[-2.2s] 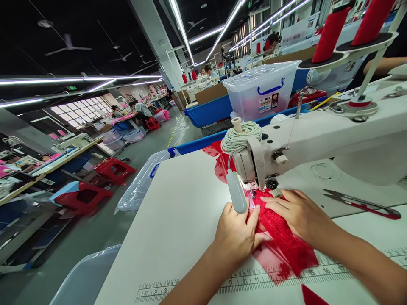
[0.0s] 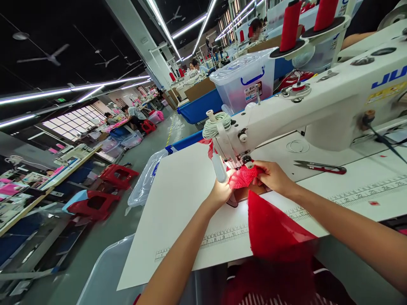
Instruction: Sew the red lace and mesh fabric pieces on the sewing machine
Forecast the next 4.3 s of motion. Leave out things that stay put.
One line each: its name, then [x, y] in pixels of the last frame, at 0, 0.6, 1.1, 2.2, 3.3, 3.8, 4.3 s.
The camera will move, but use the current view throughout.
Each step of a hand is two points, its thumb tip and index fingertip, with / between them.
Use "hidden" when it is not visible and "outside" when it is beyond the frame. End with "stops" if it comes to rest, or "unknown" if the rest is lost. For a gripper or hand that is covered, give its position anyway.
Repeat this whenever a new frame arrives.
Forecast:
red lace and mesh fabric: [249, 180] [255, 173] [253, 182] [255, 192] stops
left hand: [240, 174]/[239, 181] [236, 181]/[239, 182] [239, 186]/[237, 193] [264, 220]/[249, 188] [260, 213]/[246, 185] [259, 210]/[245, 185] [257, 208]/[244, 185]
right hand: [256, 175]/[250, 176] [258, 166]/[254, 168] [255, 175]/[254, 182] [262, 183]/[251, 188] unknown

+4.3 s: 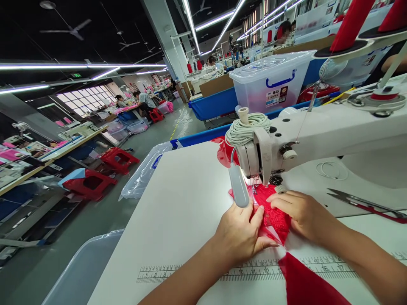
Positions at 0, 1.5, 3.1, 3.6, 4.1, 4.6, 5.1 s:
red lace and mesh fabric: [274, 219] [275, 209] [273, 204] [276, 202] [275, 200] [275, 218] [274, 216]
left hand: [284, 249]/[262, 207] [255, 212]/[258, 213] [247, 205]/[254, 210] [264, 214]/[258, 211] unknown
right hand: [288, 211]/[271, 213] [281, 208]/[282, 214] [284, 202]/[283, 203] [290, 196]/[299, 207] [287, 198]/[288, 206] [293, 212]/[285, 222] [293, 213]/[286, 219]

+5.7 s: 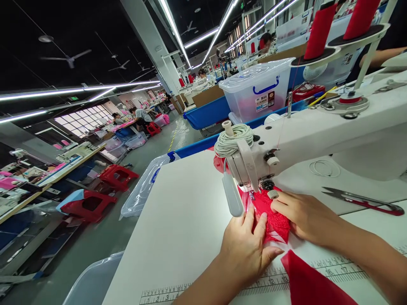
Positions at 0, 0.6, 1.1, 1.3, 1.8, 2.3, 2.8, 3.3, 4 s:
red lace and mesh fabric: [273, 222] [271, 218] [271, 219] [270, 226] [282, 246] [277, 247] [275, 247] stops
left hand: [289, 255]/[265, 214] [276, 238]/[261, 208] [276, 241]/[259, 211] [258, 227]/[259, 217] [258, 222]/[263, 222] [254, 221]/[260, 225] [258, 223]/[254, 238] [259, 222]/[257, 236] [261, 220]/[258, 231]
right hand: [295, 214]/[287, 220] [290, 210]/[279, 213] [290, 216]/[266, 205] [291, 221]/[261, 212] [271, 214]/[271, 221] [268, 219]/[265, 223] [281, 213]/[266, 213] [279, 219]/[264, 217] [276, 218]/[265, 219]

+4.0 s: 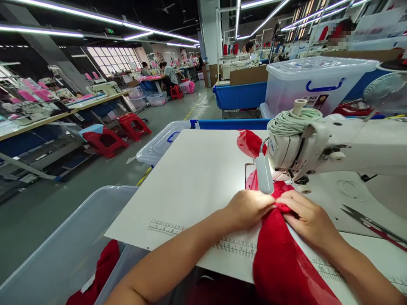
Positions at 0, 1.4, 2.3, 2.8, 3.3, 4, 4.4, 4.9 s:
red lace and mesh fabric: [276, 230] [281, 211] [281, 208] [280, 204] [279, 203] [279, 199] [277, 197] [281, 233]
left hand: [275, 205]/[266, 212] [294, 246]/[273, 222] [290, 234]/[277, 213] [292, 241]/[274, 210] [289, 235]/[273, 204] [295, 246]/[277, 205] [290, 240]/[275, 201] [267, 202]/[268, 203]
right hand: [287, 209]/[276, 206] [298, 216]/[281, 210] [298, 211]/[282, 207] [298, 208]/[285, 208] [288, 204]/[280, 200] [291, 204]/[285, 211] [293, 201]/[286, 208] [294, 201]/[285, 204]

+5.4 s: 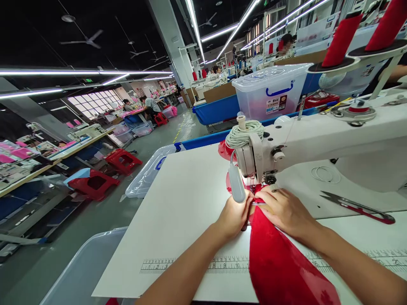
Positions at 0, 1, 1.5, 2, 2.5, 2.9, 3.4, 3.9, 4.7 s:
left hand: [250, 197]/[253, 205] [254, 200]/[258, 199] [251, 204]/[256, 211] [277, 235]/[262, 209] [278, 237]/[259, 202] [279, 237]/[259, 198] [281, 240]/[261, 202] [278, 233]/[259, 199] [249, 203]/[249, 200]
right hand: [264, 201]/[259, 201] [267, 197]/[261, 200] [268, 203]/[262, 209] [269, 204]/[264, 210] [267, 200]/[264, 208] [269, 199]/[261, 201] [273, 205]/[260, 205] [272, 204]/[260, 204] [275, 199]/[262, 196]

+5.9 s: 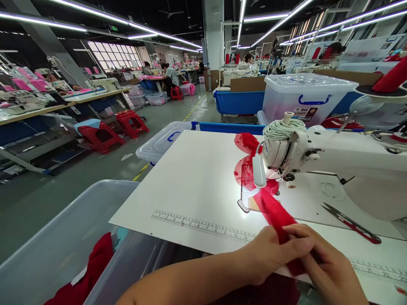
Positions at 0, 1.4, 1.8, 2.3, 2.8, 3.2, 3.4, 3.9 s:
red lace and mesh fabric: [273, 212] [271, 230] [273, 226] [267, 225] [266, 224] stops
left hand: [310, 238]/[309, 244] [271, 206]/[262, 205] [271, 204]/[261, 206] [258, 207]/[260, 194] [250, 205]/[251, 209] [259, 194]/[257, 202] [254, 198]/[257, 204] [260, 197]/[263, 196]
right hand: [297, 243]/[295, 233] [274, 208]/[274, 196] [281, 208]/[277, 200] [283, 214]/[269, 208] [270, 208]/[263, 210] [275, 210]/[267, 214] [279, 213]/[270, 214] [279, 210]/[263, 194]

